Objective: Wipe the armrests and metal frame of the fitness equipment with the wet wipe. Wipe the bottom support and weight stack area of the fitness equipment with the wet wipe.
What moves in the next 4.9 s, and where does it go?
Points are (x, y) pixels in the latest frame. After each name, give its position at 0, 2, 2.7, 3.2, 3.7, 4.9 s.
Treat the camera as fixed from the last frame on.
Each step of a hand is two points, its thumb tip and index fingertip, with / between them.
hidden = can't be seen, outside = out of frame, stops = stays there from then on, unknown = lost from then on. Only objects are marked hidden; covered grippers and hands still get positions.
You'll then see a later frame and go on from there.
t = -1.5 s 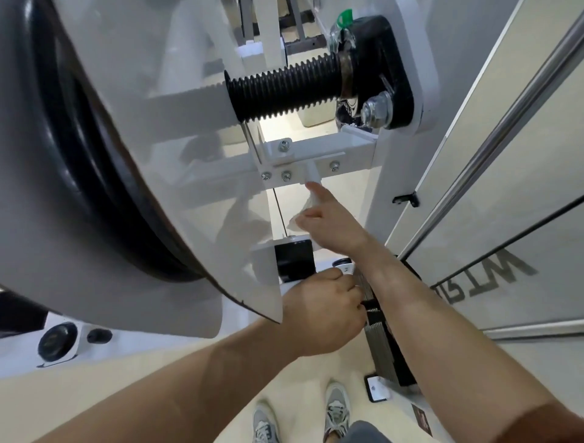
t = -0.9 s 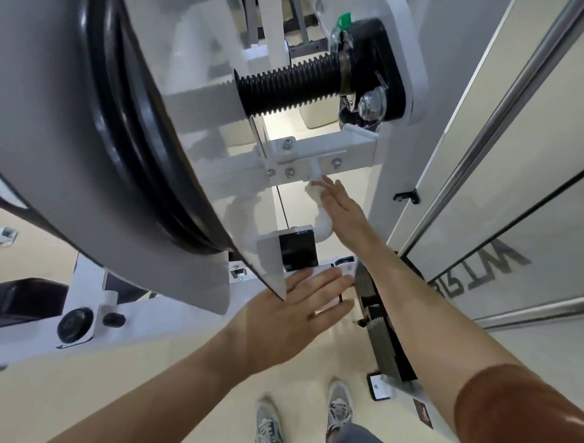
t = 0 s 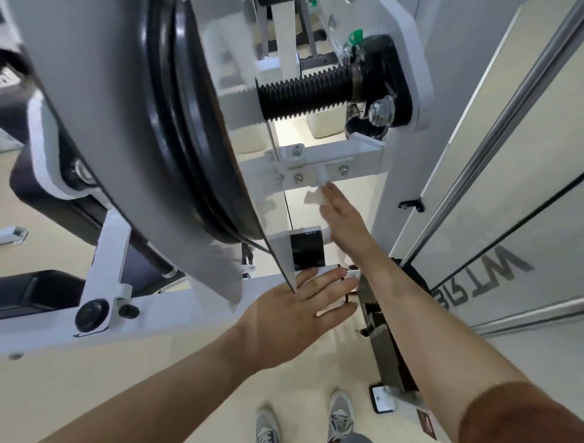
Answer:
white wet wipe: (317, 195) (279, 269) (297, 300) outside outside outside
right hand: (326, 205)/(318, 191) (300, 325)/(298, 286) (332, 312)/(315, 299) (290, 432)/(266, 427) outside outside

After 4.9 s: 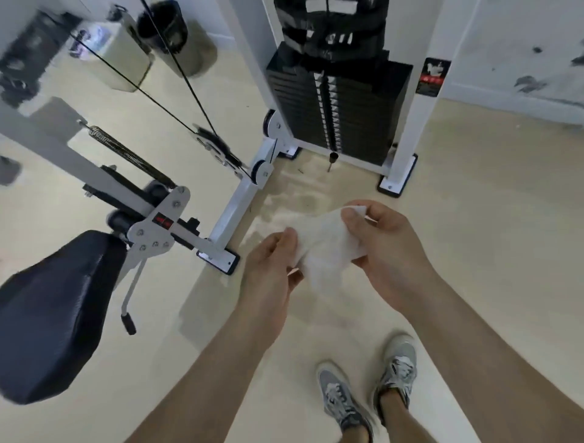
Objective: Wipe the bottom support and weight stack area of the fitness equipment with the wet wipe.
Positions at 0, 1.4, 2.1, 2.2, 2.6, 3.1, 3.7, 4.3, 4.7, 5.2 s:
white wet wipe: (324, 245) (223, 248) (217, 225) (224, 211) (225, 205) (220, 215) (215, 227) (228, 231) (237, 226) (224, 242)
left hand: (291, 229)/(306, 234) (212, 251)/(214, 256) (223, 251)/(224, 241) (227, 244)/(225, 237) (222, 245)/(215, 230) (220, 244)/(214, 234) (219, 261)/(226, 252) (226, 253)/(226, 243) (221, 261)/(223, 248) (222, 243)/(225, 234)
right hand: (343, 211)/(337, 214) (224, 235)/(225, 232) (233, 236)/(222, 227) (235, 225)/(226, 216) (229, 221)/(228, 205) (244, 192)/(239, 180) (226, 239)/(219, 231) (225, 233)/(224, 233) (231, 229)/(233, 228) (219, 239)/(217, 245)

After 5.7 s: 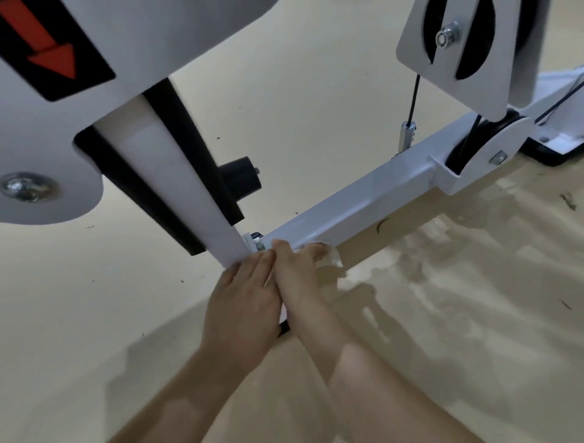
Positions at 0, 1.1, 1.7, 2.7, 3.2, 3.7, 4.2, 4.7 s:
white wet wipe: (327, 255) (426, 190) (286, 206) (227, 248) (208, 220) (153, 154) (161, 143) (247, 308)
left hand: (274, 303)/(277, 274) (290, 278)/(306, 224) (230, 318)/(247, 265) (224, 262)/(221, 259) (198, 304)/(190, 222) (223, 272)/(163, 175) (214, 263)/(177, 174) (240, 324)/(250, 291)
right hand: (273, 235)/(301, 246) (361, 198)/(398, 195) (303, 261)/(285, 245) (221, 250)/(218, 247) (200, 235)/(182, 234) (186, 192)/(150, 163) (193, 222)/(170, 165) (256, 317)/(239, 293)

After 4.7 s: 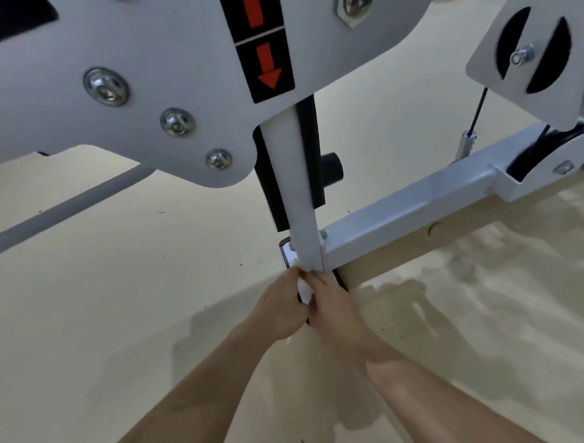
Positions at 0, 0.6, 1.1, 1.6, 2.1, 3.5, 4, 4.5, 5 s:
white wet wipe: (305, 289) (325, 284) (322, 291) (309, 291) (315, 287) (297, 284) (298, 283) (346, 291) (303, 313)
left hand: (301, 300)/(309, 274) (324, 340)/(335, 314) (281, 330)/(311, 304) (309, 333)/(319, 298) (326, 325)/(330, 293) (296, 311)/(297, 287) (291, 282)/(291, 253) (331, 313)/(343, 283) (295, 312)/(310, 313)
right hand: (311, 298)/(296, 276) (343, 304)/(329, 275) (334, 337)/(303, 298) (327, 314)/(328, 283) (334, 317)/(339, 305) (300, 323)/(301, 289) (309, 339)/(310, 315) (339, 338)/(342, 296) (302, 306)/(304, 295)

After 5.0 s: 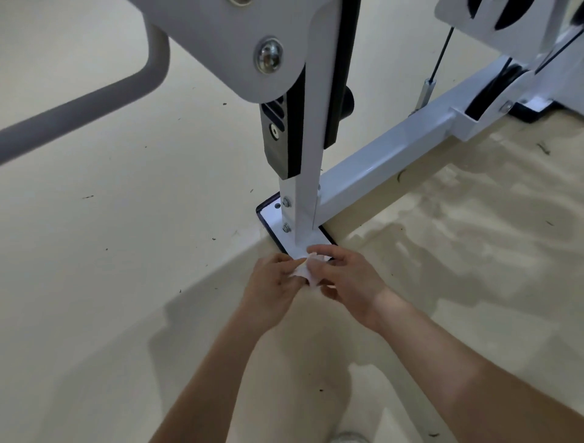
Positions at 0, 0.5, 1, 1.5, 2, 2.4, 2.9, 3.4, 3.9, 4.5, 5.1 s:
white wet wipe: (308, 269) (329, 261) (309, 260) (352, 280) (302, 204) (300, 208) (305, 186) (304, 146) (314, 155) (315, 40) outside
left hand: (300, 270)/(314, 267) (335, 275)/(338, 274) (283, 254)/(288, 255) (332, 274)/(323, 249) (271, 204)/(267, 190) (318, 221)/(305, 203) (279, 200)/(275, 180) (278, 139)/(268, 94) (296, 150)/(316, 133) (294, 158)/(321, 74) (246, 30)/outside
right hand: (309, 262)/(306, 251) (319, 232)/(313, 241) (333, 259)/(334, 255) (331, 231)/(332, 243) (322, 186)/(323, 182) (313, 213)/(300, 210) (310, 186)/(310, 184) (310, 147)/(311, 148) (309, 140)/(309, 134) (324, 38)/(320, 20) (333, 0)/outside

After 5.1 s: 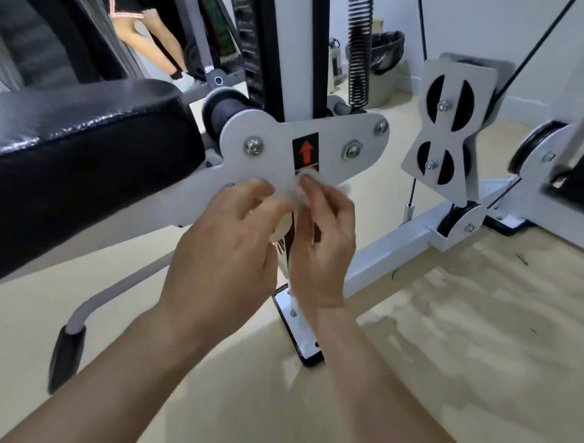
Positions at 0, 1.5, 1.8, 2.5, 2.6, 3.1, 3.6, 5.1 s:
white wet wipe: (306, 185) hidden (337, 103) (263, 171) (260, 195) (250, 201) (276, 207) (258, 149)
left hand: (254, 233)/(279, 208) (307, 175)/(329, 144) (282, 131)/(305, 130) (216, 222)/(234, 179) (217, 238)/(234, 186) (239, 225)/(243, 237) (243, 232)/(241, 230) (223, 220)/(233, 159)

